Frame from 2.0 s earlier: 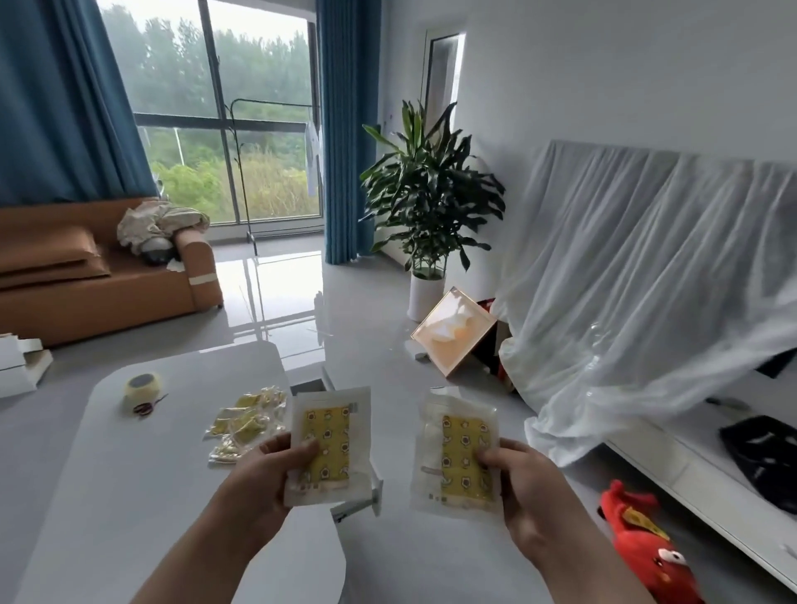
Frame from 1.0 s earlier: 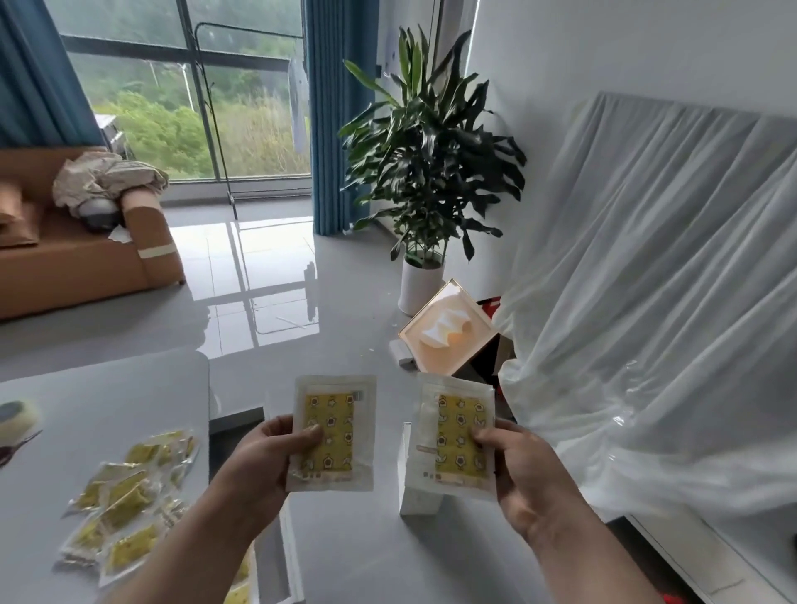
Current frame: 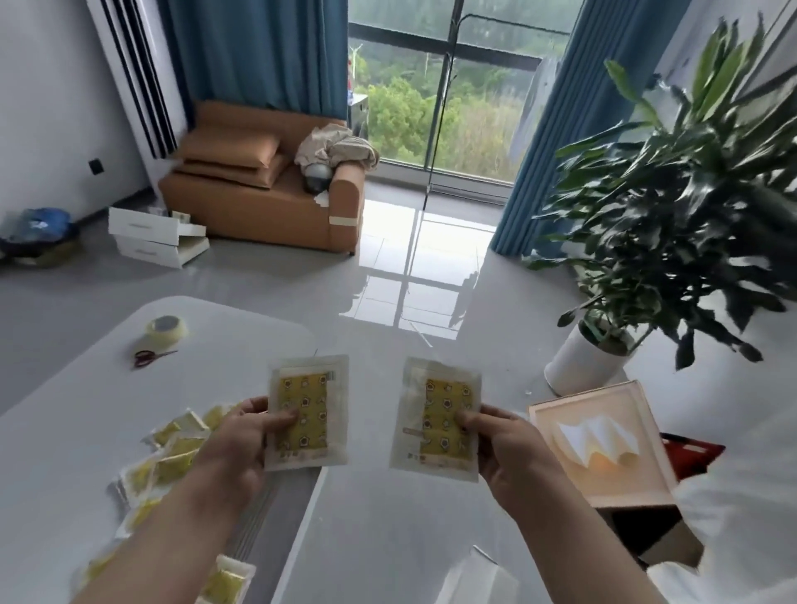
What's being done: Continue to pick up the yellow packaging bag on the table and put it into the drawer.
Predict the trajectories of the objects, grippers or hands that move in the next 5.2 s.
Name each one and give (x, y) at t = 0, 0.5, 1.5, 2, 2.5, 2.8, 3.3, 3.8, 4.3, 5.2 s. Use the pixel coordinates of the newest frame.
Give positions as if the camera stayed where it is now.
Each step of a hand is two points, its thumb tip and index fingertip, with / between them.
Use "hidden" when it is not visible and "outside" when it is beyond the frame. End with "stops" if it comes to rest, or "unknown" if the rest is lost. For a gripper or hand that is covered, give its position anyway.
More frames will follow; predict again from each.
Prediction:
yellow patterned packet: (305, 412) (240, 359) (206, 437) (190, 496) (180, 511) (185, 515) (256, 520) (249, 550) (239, 547) (245, 545)
yellow patterned packet: (443, 418) (362, 328) (284, 363) (233, 439) (218, 461) (225, 465) (286, 476) (274, 494) (267, 502) (262, 509)
left hand: (296, 415)/(300, 401) (231, 362)/(231, 350) (208, 435)/(190, 438) (192, 494)/(176, 497) (180, 514)/(163, 514) (187, 520)/(167, 518) (261, 523)/(252, 517) (251, 551)/(243, 552) (234, 555)/(226, 560) (238, 538)/(214, 553)
right hand: (458, 422)/(450, 412) (371, 324)/(366, 321) (291, 354)/(284, 356) (237, 432)/(230, 432) (223, 455)/(218, 456) (231, 458)/(220, 460) (290, 470)/(281, 473) (278, 486)/(273, 490) (273, 496)/(268, 497) (259, 496)/(273, 488)

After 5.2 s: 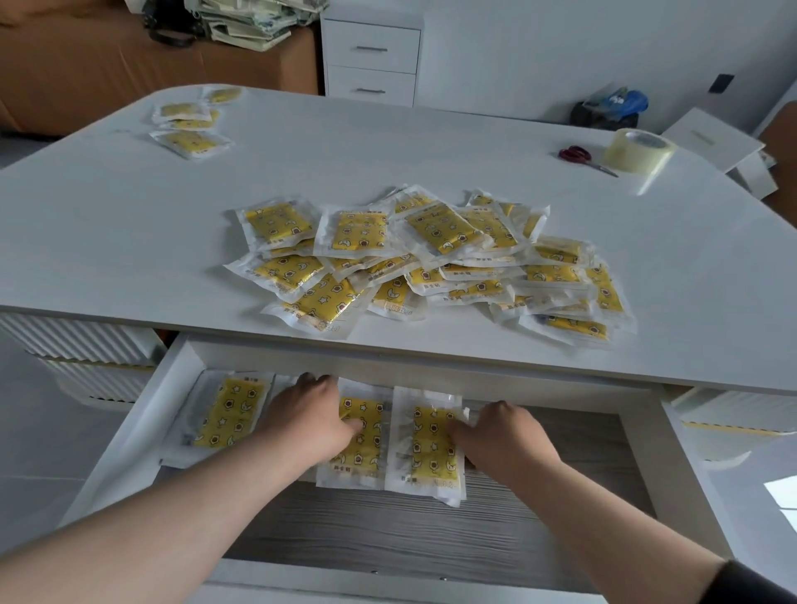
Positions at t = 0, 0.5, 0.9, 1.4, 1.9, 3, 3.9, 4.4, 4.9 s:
left hand: (365, 414)/(338, 382) (352, 485)/(387, 396) (364, 476)/(384, 399) (375, 463)/(382, 400) (369, 448)/(374, 403) (372, 454)/(376, 396) (319, 467)/(324, 440) (334, 442)/(343, 400) (308, 400)/(323, 371)
right hand: (451, 423)/(476, 452) (432, 491)/(410, 415) (430, 480)/(410, 415) (415, 465)/(413, 416) (426, 447)/(421, 417) (452, 419)/(449, 402) (505, 463)/(493, 427) (468, 444)/(459, 413) (477, 391)/(468, 365)

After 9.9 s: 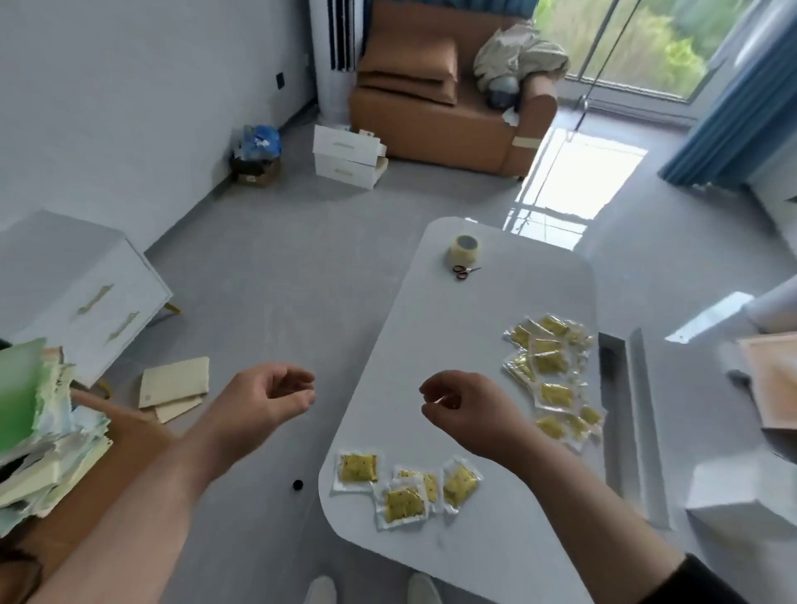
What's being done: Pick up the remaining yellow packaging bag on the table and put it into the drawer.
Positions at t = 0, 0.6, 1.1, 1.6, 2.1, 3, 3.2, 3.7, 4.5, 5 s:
yellow patterned packet: (359, 468) (359, 468) (359, 468) (364, 465) (354, 462) (416, 477) (426, 484) (427, 485) (378, 476) (343, 463)
yellow patterned packet: (402, 503) (402, 503) (402, 503) (402, 503) (396, 505) (472, 484) (483, 483) (476, 492) (457, 484) (424, 463)
yellow patterned packet: (423, 484) (423, 484) (423, 484) (423, 484) (423, 484) (423, 484) (418, 480) (403, 469) (379, 451) hidden
left hand: (321, 398)/(316, 382) (359, 434)/(361, 428) (366, 461)/(366, 447) (366, 473)/(362, 452) (354, 468)/(347, 457) (411, 482)/(411, 472) (421, 484)/(421, 475) (422, 487)/(423, 473) (381, 477)/(377, 462) (346, 461)/(340, 454)
right hand: (426, 404)/(418, 392) (417, 474)/(413, 463) (407, 488)/(404, 474) (410, 488)/(407, 472) (402, 508)/(396, 476) (474, 487)/(471, 479) (483, 482)/(483, 475) (481, 492)/(483, 485) (455, 482)/(472, 495) (423, 459)/(429, 450)

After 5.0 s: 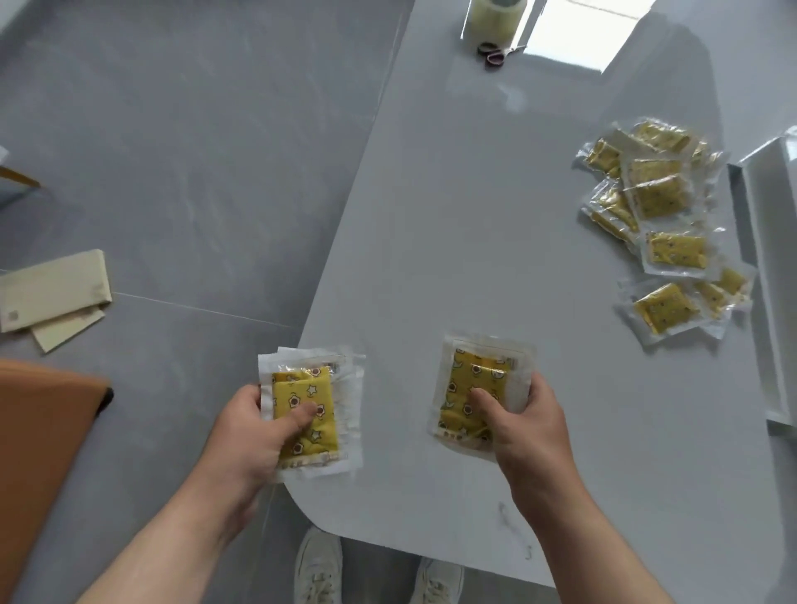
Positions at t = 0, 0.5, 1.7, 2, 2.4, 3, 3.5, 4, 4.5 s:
yellow patterned packet: (308, 413) (85, 402) hidden hidden hidden hidden hidden hidden outside
yellow patterned packet: (477, 395) (692, 379) hidden hidden hidden hidden hidden hidden hidden
left hand: (312, 408)/(301, 393) (53, 421)/(129, 360) unknown
right hand: (476, 388)/(486, 370) (651, 397)/(643, 290) unknown

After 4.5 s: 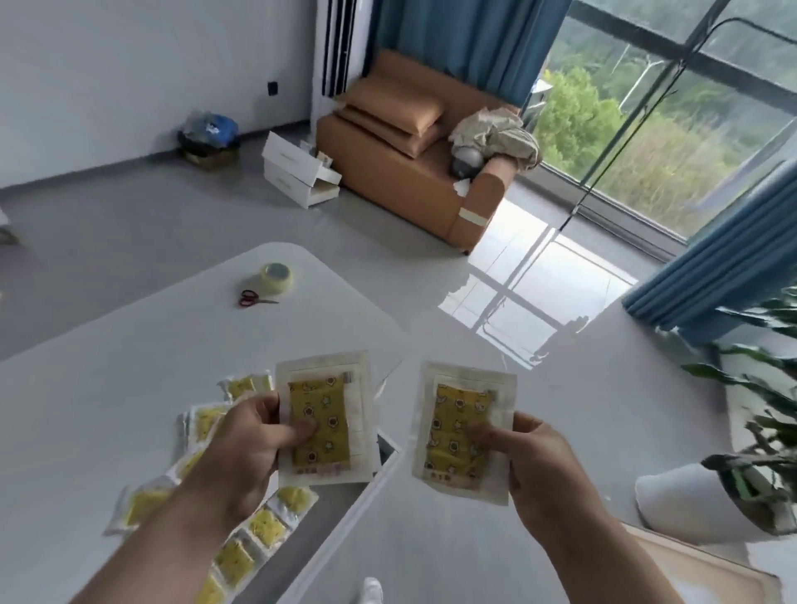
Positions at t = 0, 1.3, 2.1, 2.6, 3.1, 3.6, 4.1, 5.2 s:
yellow patterned packet: (321, 422) (283, 451) (271, 482) (299, 468) (315, 486) (305, 483) (306, 476) (318, 477)
yellow patterned packet: (462, 432) (339, 428) (318, 447) (348, 442) (360, 460) (341, 450) (336, 446) (337, 454)
left hand: (310, 427)/(317, 409) (284, 455)/(275, 445) (270, 488)/(271, 479) (296, 473)/(293, 467) (313, 491)/(313, 478) (307, 488)/(295, 482) (301, 480)/(288, 478) (329, 491)/(301, 459)
right hand: (468, 438)/(463, 421) (341, 428)/(336, 422) (324, 448)/(313, 446) (354, 444)/(343, 437) (364, 460)/(353, 453) (345, 449)/(339, 450) (341, 444)/(333, 444) (348, 471)/(325, 443)

